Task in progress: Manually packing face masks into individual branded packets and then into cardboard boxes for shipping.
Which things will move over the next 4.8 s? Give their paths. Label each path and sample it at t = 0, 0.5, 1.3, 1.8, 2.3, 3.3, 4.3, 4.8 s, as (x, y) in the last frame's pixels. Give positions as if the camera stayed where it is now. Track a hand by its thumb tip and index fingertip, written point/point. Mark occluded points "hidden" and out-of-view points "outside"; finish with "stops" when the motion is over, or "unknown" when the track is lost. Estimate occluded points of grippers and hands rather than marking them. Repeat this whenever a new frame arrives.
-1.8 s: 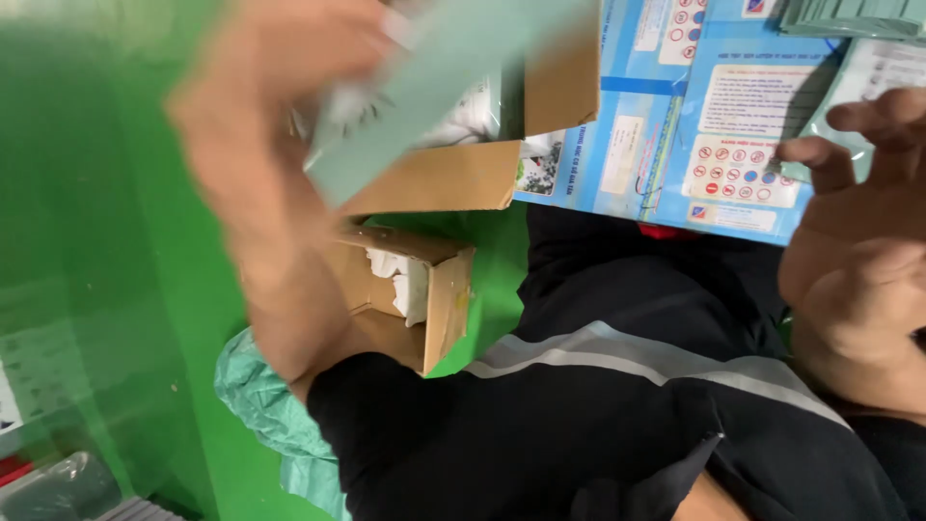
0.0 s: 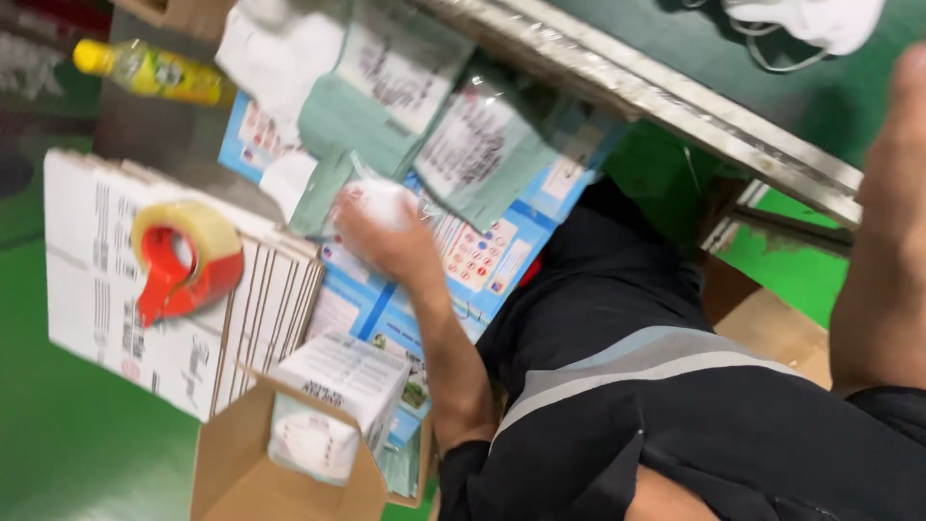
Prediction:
stack of white masks: (810, 17) outside outside (624, 176) (466, 255) (478, 255) (483, 223) hidden
green branded mask packet: (485, 145) (485, 145) (485, 145) (485, 145) (484, 137) (443, 180) (508, 210) (502, 254)
left hand: (413, 194)/(354, 187) (730, 13)/outside (758, 20)/outside (599, 212)/(568, 168) (460, 268)/(453, 257) (463, 235)/(460, 224) (468, 234)/(468, 227) (485, 268)/(457, 247)

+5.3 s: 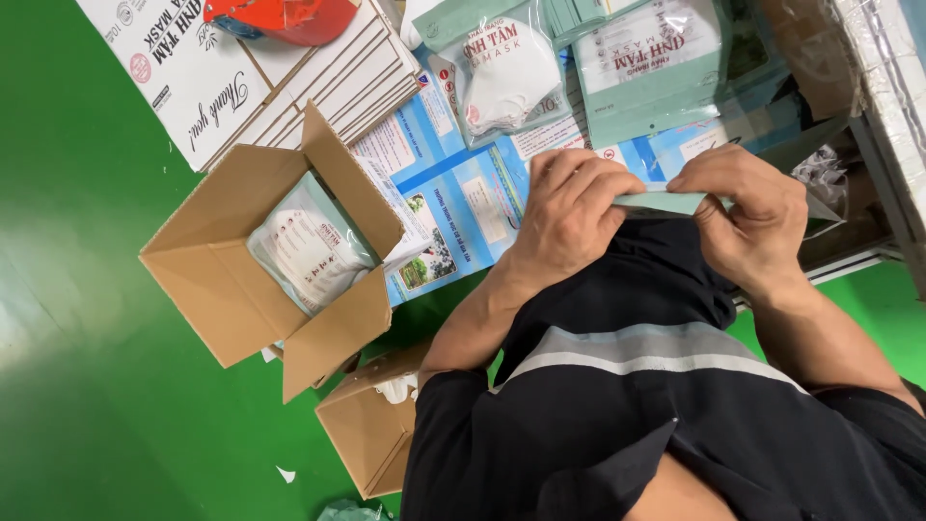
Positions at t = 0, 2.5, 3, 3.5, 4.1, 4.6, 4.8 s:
green branded mask packet: (680, 203) (282, 289) (268, 273) stops
stack of white masks: hidden hidden outside outside outside (797, 209) (615, 175)
left hand: (619, 201)/(631, 184) (304, 272)/(255, 195) (913, 99)/outside outside outside (733, 190)/(746, 152) (618, 208)/(592, 149)
right hand: (687, 188)/(682, 184) outside unknown

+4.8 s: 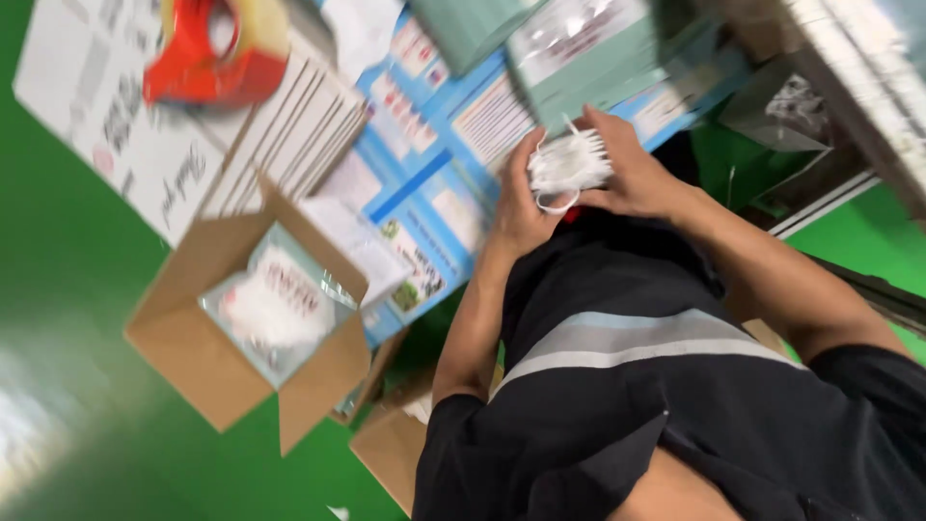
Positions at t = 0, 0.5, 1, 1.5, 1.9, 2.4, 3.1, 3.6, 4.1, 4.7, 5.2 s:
stack of white masks: (569, 164) (525, 214) (568, 182) (640, 227) (564, 261) (485, 217) (534, 178) hidden hidden hidden hidden
green branded mask packet: (586, 51) (552, 144) (575, 156) (598, 167) (525, 210) (515, 173) (591, 164) (575, 234) (614, 244) (628, 231) (563, 226)
left hand: (579, 194)/(540, 144) (502, 222)/(493, 208) (544, 199)/(562, 169) (601, 186)/(595, 161) (547, 232)/(542, 212) (473, 227)/(471, 206) (510, 213)/(504, 180) (474, 233)/(465, 223) (511, 249)/(512, 242) (509, 245)/(513, 234) (551, 213)/(543, 209)
right hand: (581, 200)/(593, 120) (597, 155)/(581, 140) (582, 182)/(577, 163) (650, 200)/(656, 191) (549, 251)/(543, 219) (501, 235)/(493, 205) (532, 236)/(517, 195) (573, 269)/(577, 228) (547, 254)/(549, 243) (555, 244)/(558, 234) (630, 203)/(628, 199)

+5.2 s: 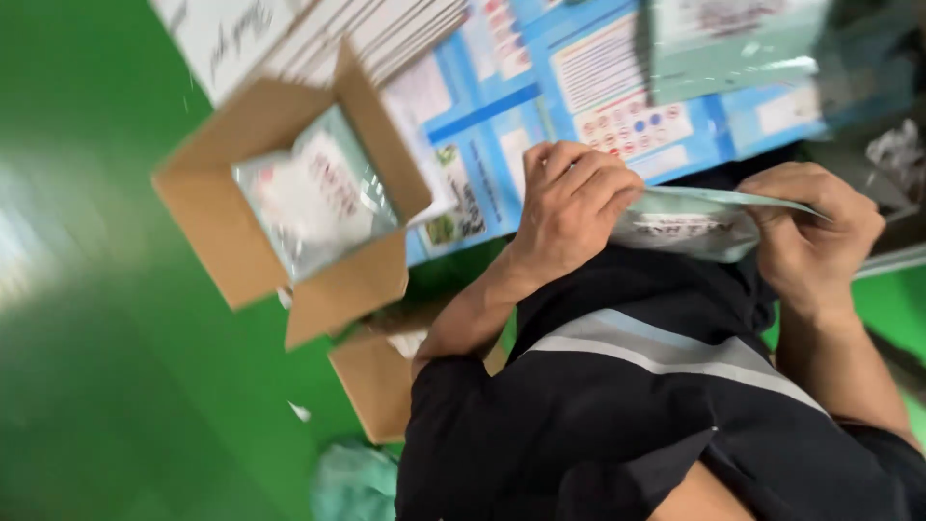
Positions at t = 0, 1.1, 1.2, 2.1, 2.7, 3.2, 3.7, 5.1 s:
green branded mask packet: (702, 220) (587, 152) stops
stack of white masks: hidden hidden outside (529, 217) outside outside (628, 228) (720, 223)
green branded mask packet: outside outside outside outside outside outside (752, 141) (828, 130)
right hand: (747, 201)/(746, 195) outside outside (607, 234)/(592, 187) outside outside (815, 120)/(816, 121) (783, 183)/(786, 168)

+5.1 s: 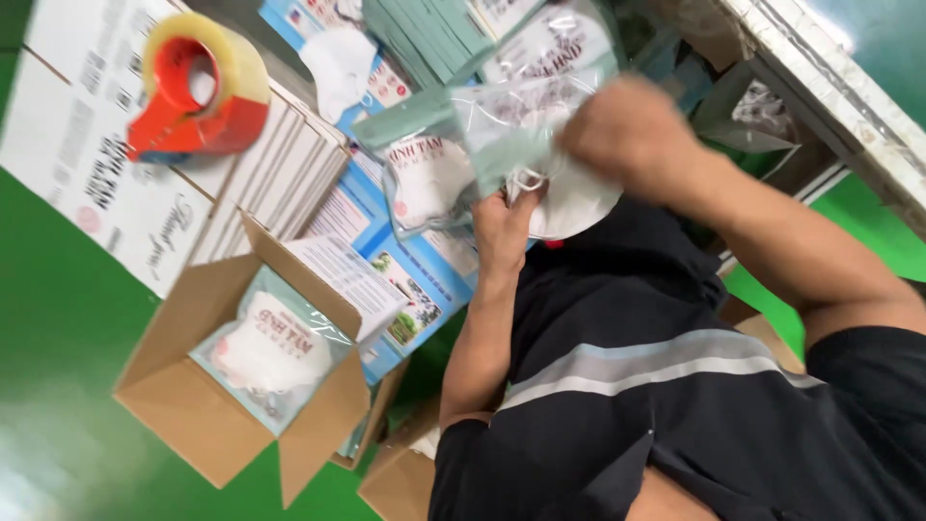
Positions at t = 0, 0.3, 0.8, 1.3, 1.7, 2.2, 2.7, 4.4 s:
stack of white masks: (567, 191) (584, 203) (591, 167) (616, 195) hidden hidden hidden hidden
green branded mask packet: (528, 94) (556, 96) (629, 93) (627, 190) (632, 210) (615, 245) (601, 242) hidden
left hand: (545, 185)/(537, 174) (556, 202)/(539, 175) (567, 211)/(566, 198) (558, 188)/(551, 180) (616, 224)/(595, 190) (589, 257)/(582, 245) (561, 249)/(565, 238) unknown
right hand: (576, 142)/(569, 129) (609, 203)/(634, 132) (606, 177)/(599, 138) (617, 306)/(609, 281) (679, 196)/(686, 191) (632, 234)/(622, 233) (611, 242)/(603, 216) (534, 244)/(514, 202)

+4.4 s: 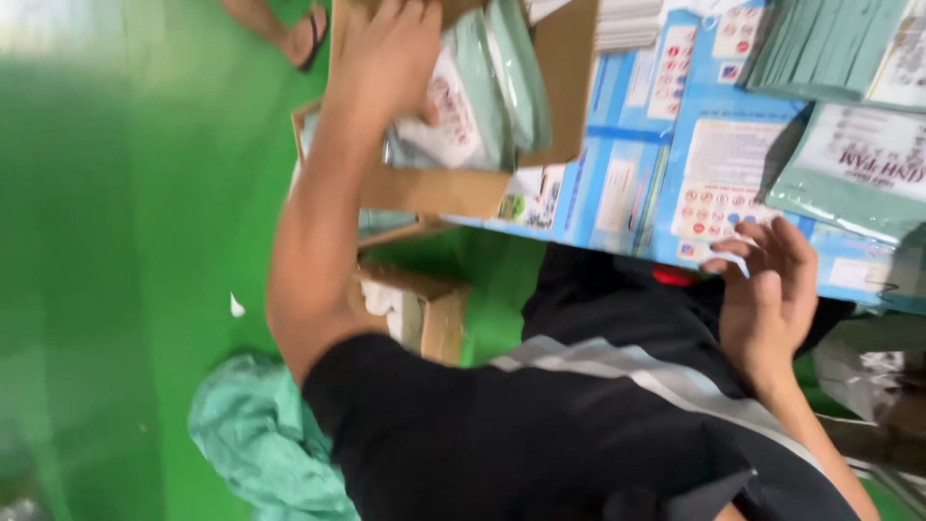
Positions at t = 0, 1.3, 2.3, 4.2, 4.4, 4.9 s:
green branded mask packet: (861, 166) (861, 166) (861, 166) outside outside outside
right hand: (774, 272)/(784, 221) outside outside outside outside outside

